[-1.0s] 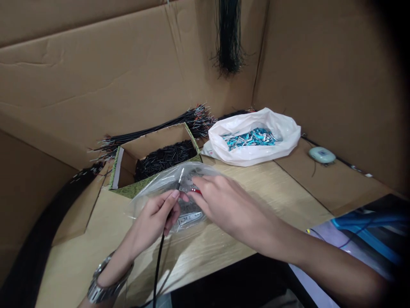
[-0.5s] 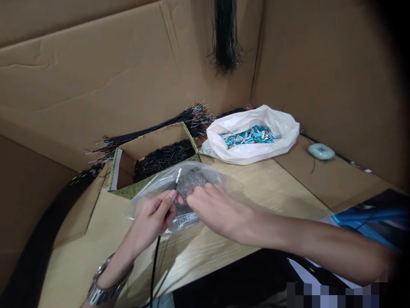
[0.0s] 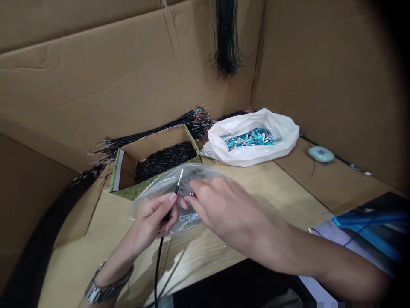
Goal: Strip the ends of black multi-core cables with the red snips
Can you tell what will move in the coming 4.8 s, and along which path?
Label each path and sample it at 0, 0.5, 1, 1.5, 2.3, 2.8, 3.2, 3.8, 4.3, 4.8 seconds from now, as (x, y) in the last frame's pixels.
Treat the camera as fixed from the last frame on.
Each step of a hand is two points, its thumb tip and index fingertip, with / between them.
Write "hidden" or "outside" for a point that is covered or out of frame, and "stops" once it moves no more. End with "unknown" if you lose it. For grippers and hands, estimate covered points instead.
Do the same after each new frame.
red snips: (192, 192) (190, 192) (201, 187) (195, 175) (181, 144) (174, 146) (182, 149) (179, 150) (185, 168) (185, 167)
black multi-core cable: (160, 246) (162, 253) (161, 244) (165, 241) (152, 180) (150, 169) (151, 177) (141, 173) (149, 179) (154, 178)
left hand: (176, 195)/(179, 216) (186, 198)/(178, 223) (176, 193)/(183, 211) (180, 193)/(186, 211) (158, 181)/(162, 171) (144, 175)/(164, 187) (156, 182)/(165, 177) (138, 173)/(149, 181) (150, 182)/(159, 178) (153, 182)/(161, 178)

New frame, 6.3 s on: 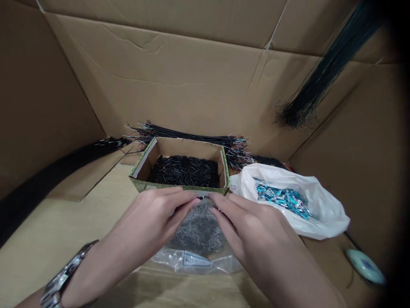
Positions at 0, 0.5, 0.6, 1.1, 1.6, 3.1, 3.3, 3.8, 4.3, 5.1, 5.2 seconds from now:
red snips: (246, 194) (250, 181) (242, 170) (267, 237) (272, 249) (240, 229) (266, 201) (287, 192) (281, 195) (255, 206) (255, 202)
black multi-core cable: (199, 198) (201, 201) (204, 205) (208, 230) (208, 241) (203, 203) (212, 226) (205, 215) (189, 210) (198, 198) (198, 197)
left hand: (195, 202)/(196, 210) (200, 205)/(202, 213) (203, 206)/(201, 221) (207, 225)/(213, 262) (211, 236)/(209, 281) (196, 211)/(205, 212) (206, 222)/(203, 232) (209, 217)/(212, 227) (205, 210)/(208, 223) (196, 204)/(205, 216) (196, 203)/(208, 212)
right hand: (219, 213)/(207, 200) (232, 182)/(226, 176) (242, 173)/(232, 169) (232, 234)/(219, 232) (222, 262)/(220, 244) (211, 205)/(213, 224) (230, 183)/(237, 198) (280, 190)/(285, 199) (257, 187)/(252, 190) (221, 187)/(220, 197) (219, 184)/(220, 197)

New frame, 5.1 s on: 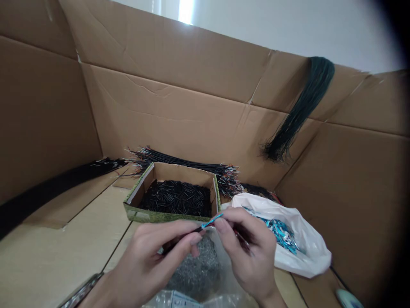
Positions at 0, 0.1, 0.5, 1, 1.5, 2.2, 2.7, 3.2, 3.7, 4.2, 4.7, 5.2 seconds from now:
red snips: (242, 240) (242, 235) (210, 274) (246, 228) (244, 234) (248, 241) (233, 231) (231, 221) (225, 221) (222, 219) (224, 223) (220, 218)
black multi-core cable: (196, 230) (195, 229) (196, 222) (201, 228) (201, 226) (189, 229) (185, 236) (184, 225) (194, 216) (195, 216) (195, 217) (150, 275)
left hand: (193, 236)/(201, 248) (193, 235)/(204, 244) (195, 223)/(198, 237) (200, 233)/(202, 235) (199, 228)/(205, 246) (200, 230)/(198, 250) (199, 235)/(201, 242) (193, 226)/(193, 238) (195, 220)/(198, 225) (194, 224)/(197, 228) (196, 226)/(197, 230) (193, 212)/(194, 222)
right hand: (216, 220)/(215, 230) (214, 218)/(214, 230) (198, 249)/(197, 263) (217, 217)/(222, 236) (219, 226)/(221, 234) (219, 231)/(214, 222) (211, 227)/(213, 237) (209, 216)/(213, 229) (203, 214)/(202, 220) (202, 213)/(203, 221) (203, 216)/(204, 221) (206, 218)/(202, 209)

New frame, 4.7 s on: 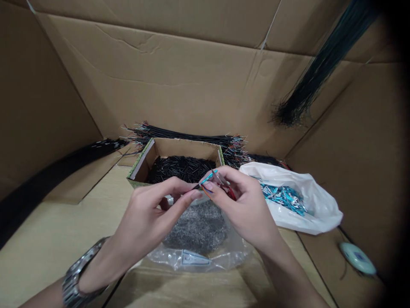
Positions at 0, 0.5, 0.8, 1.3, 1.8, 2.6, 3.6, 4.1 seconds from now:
red snips: (227, 190) (223, 185) (222, 187) (226, 190) (227, 191) (226, 189) (240, 195) (242, 197)
black multi-core cable: (195, 187) (147, 244) (147, 244) (149, 245) (151, 245) (152, 250) (194, 195) (191, 203)
left hand: (197, 195)/(198, 199) (192, 180)/(194, 191) (189, 178)/(196, 184) (192, 180)/(195, 194) (193, 182)/(196, 203) (185, 182)/(193, 191) (202, 196)/(198, 198) (199, 203)/(207, 210)
right hand: (204, 185)/(205, 189) (206, 186)/(201, 177) (209, 191)/(203, 185) (210, 193)/(201, 179) (210, 194)/(198, 179) (211, 190)/(202, 191) (217, 194)/(210, 189) (220, 196)/(214, 195)

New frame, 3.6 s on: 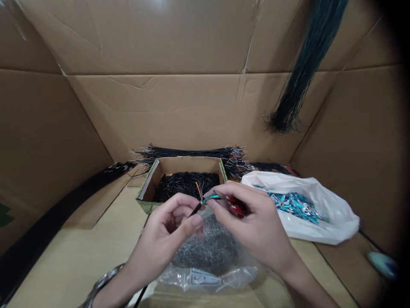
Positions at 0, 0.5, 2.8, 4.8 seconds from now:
red snips: (235, 207) (237, 209) hidden (282, 199)
black multi-core cable: (195, 210) (193, 218) (190, 136) hidden
left hand: (202, 211)/(199, 213) (200, 218)/(208, 223) (122, 147)/(127, 152) unknown
right hand: (215, 207)/(207, 203) (219, 210)/(211, 208) (215, 135)/(216, 128) (264, 179)/(272, 210)

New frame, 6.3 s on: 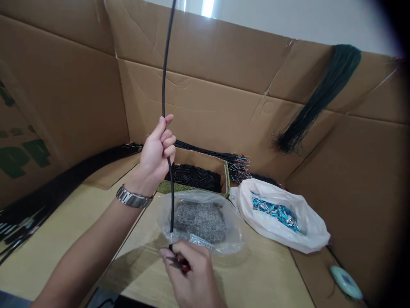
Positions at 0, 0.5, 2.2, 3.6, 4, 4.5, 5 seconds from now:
red snips: (182, 263) (244, 234) (250, 180) (243, 184) (238, 187) (234, 183) (233, 190)
black multi-core cable: (163, 111) (165, 113) (222, 193) (216, 182) (200, 188) (216, 206) (222, 212)
left hand: (166, 117)/(172, 118) (166, 117)/(172, 124) (218, 196)/(221, 205) (211, 181)/(208, 193) (209, 170)/(205, 182) (214, 179)/(205, 197) (220, 192)/(215, 206)
right hand: (160, 255)/(164, 275) (218, 219)/(211, 222) (246, 172)/(236, 194) (226, 177)/(223, 185) (218, 176)/(219, 191) (219, 179)/(220, 190) (214, 184)/(218, 199)

